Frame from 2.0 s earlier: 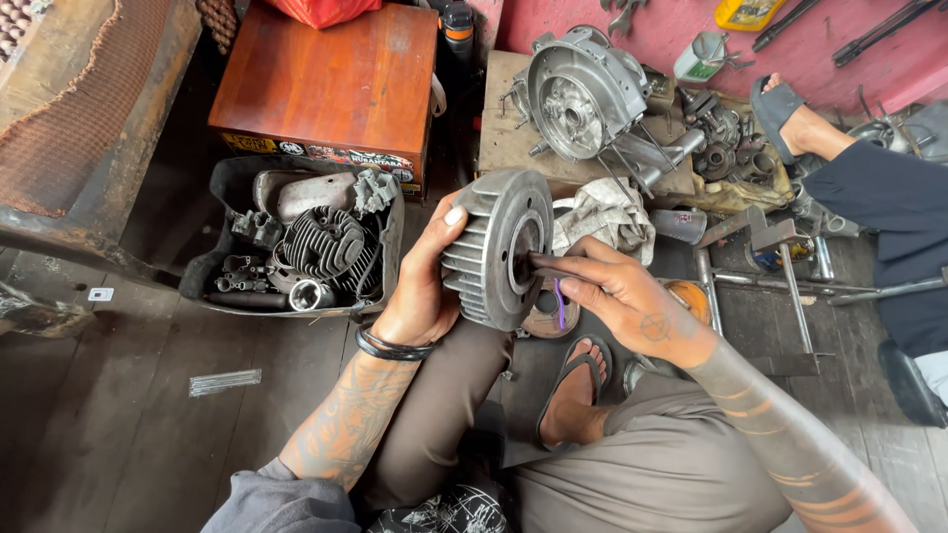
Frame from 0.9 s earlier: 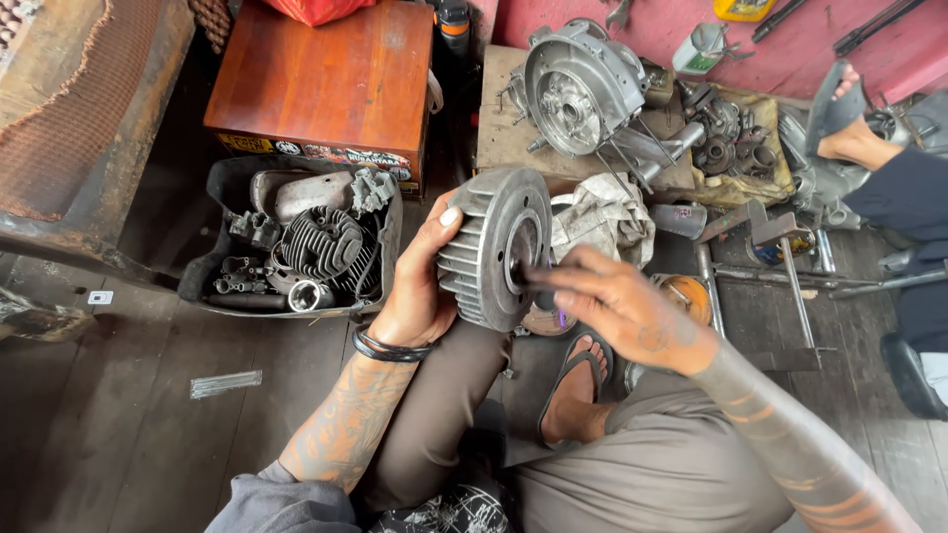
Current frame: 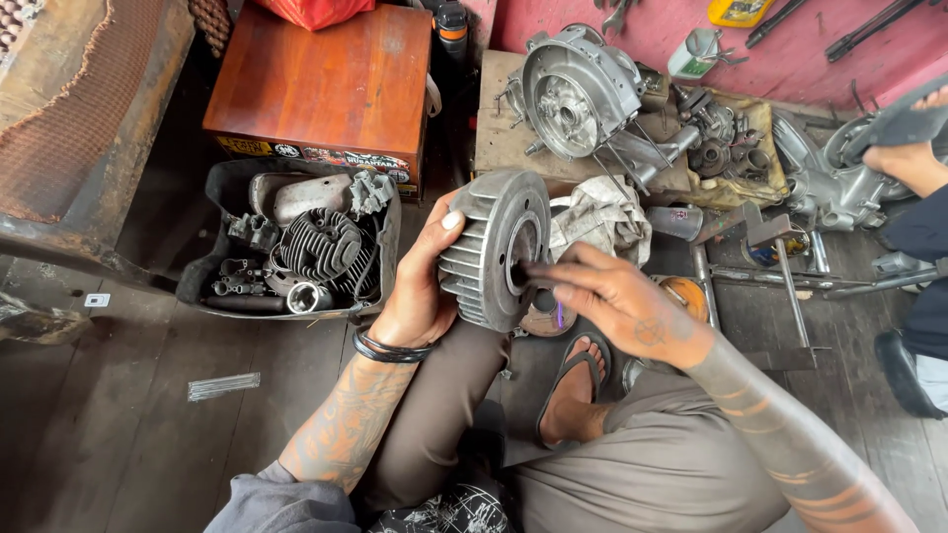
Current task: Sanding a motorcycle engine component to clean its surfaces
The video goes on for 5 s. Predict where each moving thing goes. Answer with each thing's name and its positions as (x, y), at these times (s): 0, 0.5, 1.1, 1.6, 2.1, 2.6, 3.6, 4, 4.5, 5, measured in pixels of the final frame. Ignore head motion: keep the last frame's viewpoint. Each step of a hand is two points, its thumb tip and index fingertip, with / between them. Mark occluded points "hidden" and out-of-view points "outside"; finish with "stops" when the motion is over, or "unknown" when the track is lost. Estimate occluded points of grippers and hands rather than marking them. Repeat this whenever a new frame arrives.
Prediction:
folded reddish-brown sandpaper: (542, 275) (542, 276) (542, 279) (552, 274) (562, 265) (555, 269) (548, 279) (599, 264) (536, 306) (546, 310)
left hand: (451, 218)/(478, 186) (451, 218)/(479, 184) (451, 215)/(480, 185) (456, 215)/(485, 175) (439, 210)/(473, 187) (452, 218)/(487, 185) (432, 220)/(468, 203) (439, 232)/(464, 209) (455, 246)/(483, 199) (456, 245)/(486, 208)
right hand: (559, 286)/(528, 270) (560, 286)/(525, 271) (561, 285)/(526, 271) (569, 286)/(534, 267) (584, 280)/(547, 260) (576, 295)/(547, 271) (564, 291)/(533, 275) (614, 287)/(582, 263) (562, 322)/(535, 296) (575, 324)/(542, 300)

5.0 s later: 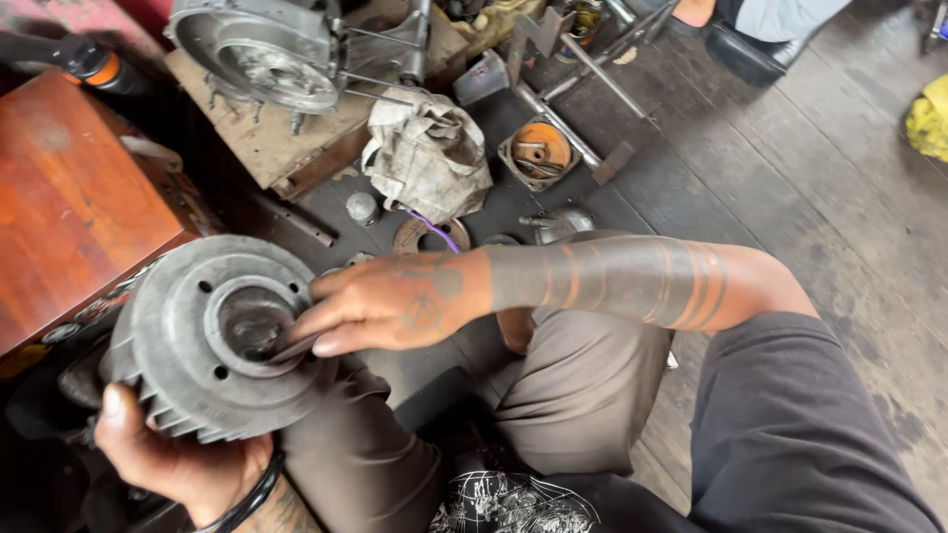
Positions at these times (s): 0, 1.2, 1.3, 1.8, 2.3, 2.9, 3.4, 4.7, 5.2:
round finned metal cylinder head: (222, 338) (193, 336) (191, 340) (194, 344) (198, 338) (209, 341) (206, 337) hidden hidden
folded reddish-brown sandpaper: (295, 349) (251, 320) (265, 335) (276, 334) (274, 345) (272, 329) (260, 336) (263, 361) (263, 354)
left hand: (112, 403)/(147, 311) (92, 392)/(106, 308) (87, 391)/(104, 308) (93, 387)/(111, 305) (81, 399)/(125, 312) (84, 402)/(123, 324) (78, 397)/(128, 328) unknown
right hand: (328, 339)/(292, 337) (267, 321)/(241, 326) (260, 339)/(248, 339) (277, 340)/(259, 346) (291, 349)/(262, 349) (303, 329)/(272, 332) (282, 328)/(262, 328) (294, 345)/(252, 340) (291, 344)/(254, 336)

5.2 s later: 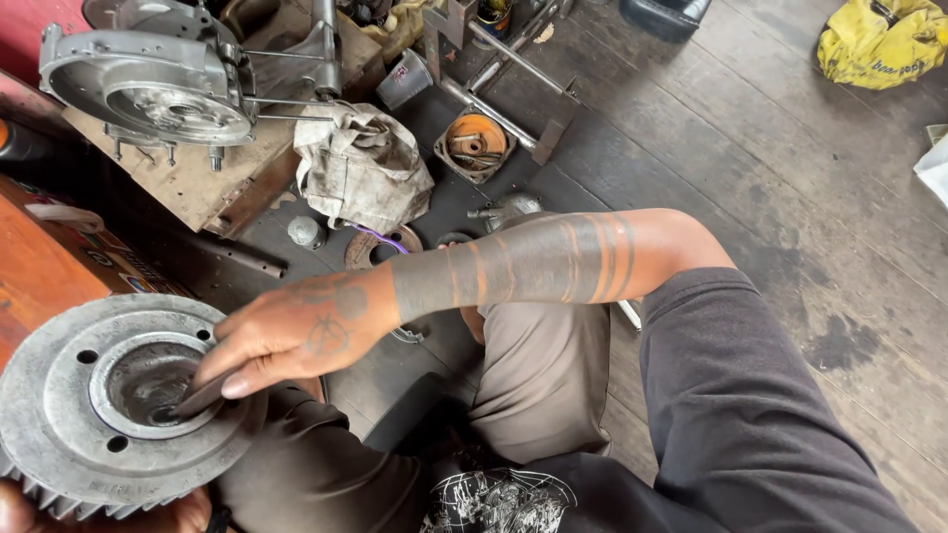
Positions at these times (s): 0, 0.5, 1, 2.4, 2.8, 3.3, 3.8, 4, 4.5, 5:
round finned metal cylinder head: hidden (120, 399) (103, 399) (110, 418) (109, 419) (124, 409) (120, 403) (122, 403) (82, 436) (88, 444)
folded reddish-brown sandpaper: (201, 395) (193, 401) (165, 398) (176, 385) (206, 380) (193, 383) (179, 382) (194, 373) (209, 297) (212, 393)
right hand: (227, 379)/(190, 379) (230, 382)/(195, 379) (182, 390)/(165, 395) (203, 382)/(177, 390) (205, 387)/(189, 384) (209, 367)/(180, 374) (197, 388)/(175, 383) (186, 381)/(195, 366) (235, 310)/(180, 305) (247, 386)/(185, 398)

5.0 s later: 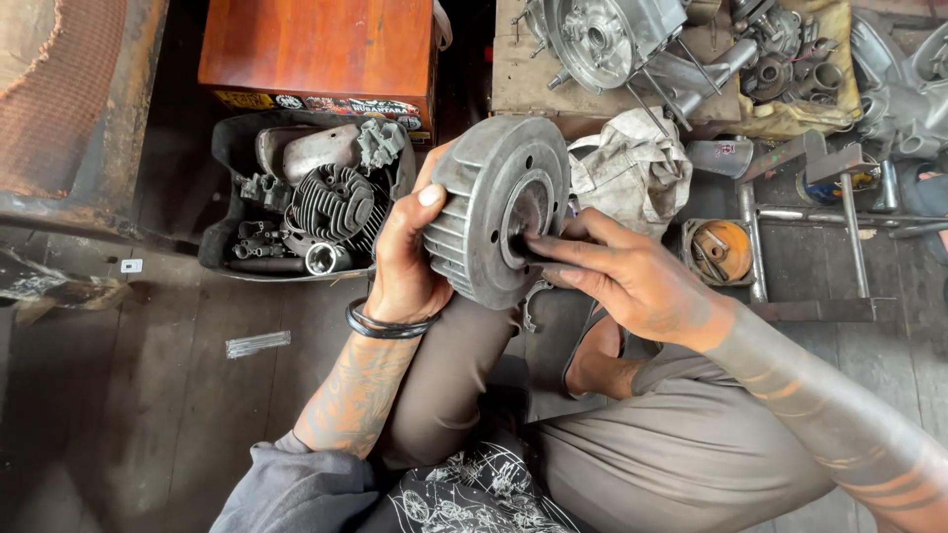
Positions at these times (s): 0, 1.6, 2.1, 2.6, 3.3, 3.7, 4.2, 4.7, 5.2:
round finned metal cylinder head: (498, 212) (491, 192) (492, 186) (502, 207) (505, 207) (505, 203) (505, 204) (501, 217) (469, 198)
folded reddish-brown sandpaper: (547, 255) (792, 177) (788, 189) (550, 211) (560, 211) (560, 214) (554, 209) (556, 214) (650, 151)
left hand: (432, 193)/(478, 139) (406, 177)/(461, 128) (410, 171)/(463, 124) (435, 176)/(478, 134) (447, 175)/(472, 136) (438, 174)/(471, 136) (446, 167)/(491, 122) (441, 186)/(486, 133) (379, 170)/(438, 154)
right hand: (566, 274)/(533, 240) (816, 188)/(798, 143) (782, 198)/(750, 204) (545, 206)/(523, 200) (564, 213)/(539, 203) (556, 224)/(520, 207) (552, 223)/(525, 206) (553, 221)/(525, 212) (656, 175)/(626, 155)

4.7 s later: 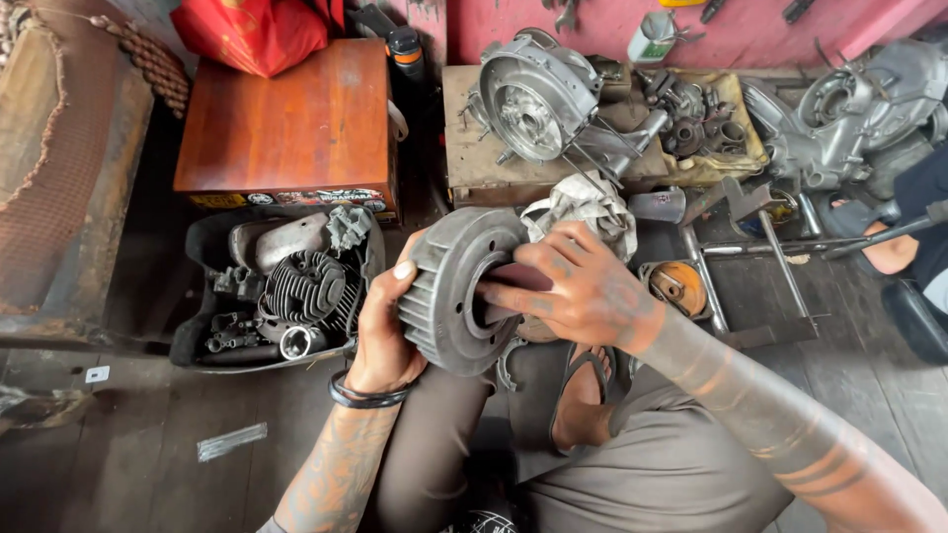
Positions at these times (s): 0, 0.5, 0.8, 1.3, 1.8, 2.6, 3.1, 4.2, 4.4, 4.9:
round finned metal cylinder head: (464, 290) (436, 274) (433, 276) (454, 278) (452, 271) (428, 255) (427, 240) (508, 261) (510, 263) (481, 251)
folded reddish-brown sandpaper: (512, 284) (589, 223) (687, 189) (671, 197) (616, 237) (591, 224) (519, 256) (570, 227) (572, 228) (611, 183)
left hand: (406, 268)/(445, 218) (351, 256)/(405, 237) (348, 252)/(398, 244) (383, 249)/(427, 230) (379, 243)/(422, 217) (344, 258)/(375, 234) (356, 277)/(375, 245) (462, 286)/(478, 233) (452, 283)/(474, 221) (433, 281)/(452, 231)
right hand: (511, 291)/(485, 284) (597, 244)/(570, 228) (699, 191)/(678, 189) (675, 195)/(664, 206) (618, 236)/(621, 214) (600, 214)/(595, 198) (531, 248)/(522, 247) (592, 227)/(568, 195) (596, 233)/(558, 183) (628, 200)/(636, 173)

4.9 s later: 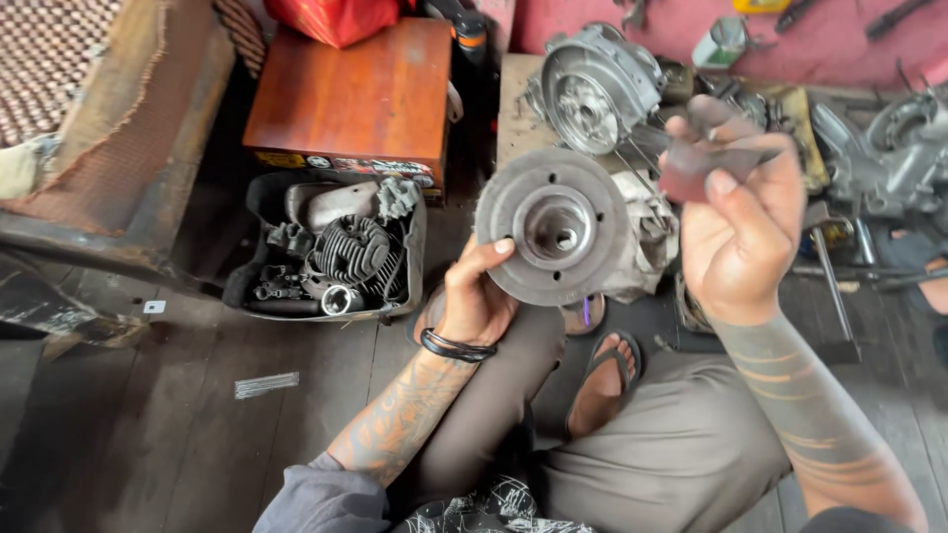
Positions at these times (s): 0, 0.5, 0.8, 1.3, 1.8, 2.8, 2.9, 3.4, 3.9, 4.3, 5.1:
round finned metal cylinder head: (551, 227) (552, 230) (555, 231) (532, 224) (540, 233) (540, 221) (537, 220) (553, 236) (546, 234) stops
folded reddish-brown sandpaper: (702, 169) (644, 219) (597, 254) (550, 269) (600, 232) (596, 247) (597, 259) (601, 279) (705, 216) (727, 211) (694, 229)
left hand: (502, 249)/(522, 205) (511, 279)/(513, 205) (514, 281)/(514, 206) (505, 274)/(488, 209) (528, 287)/(504, 199) (541, 279)/(504, 189) (537, 282)/(504, 189) (566, 301)/(521, 193) (550, 288)/(507, 195) (543, 283)/(505, 191) (540, 282)/(503, 191)
right hand: (718, 187)/(731, 161) (651, 223)/(650, 218) (601, 246)/(588, 232) (548, 258)/(529, 246) (600, 249)/(569, 222) (597, 276)/(573, 248) (611, 292)/(571, 251) (578, 275)/(576, 256) (683, 200)/(688, 181) (744, 209)/(707, 182) (688, 214)/(685, 206)

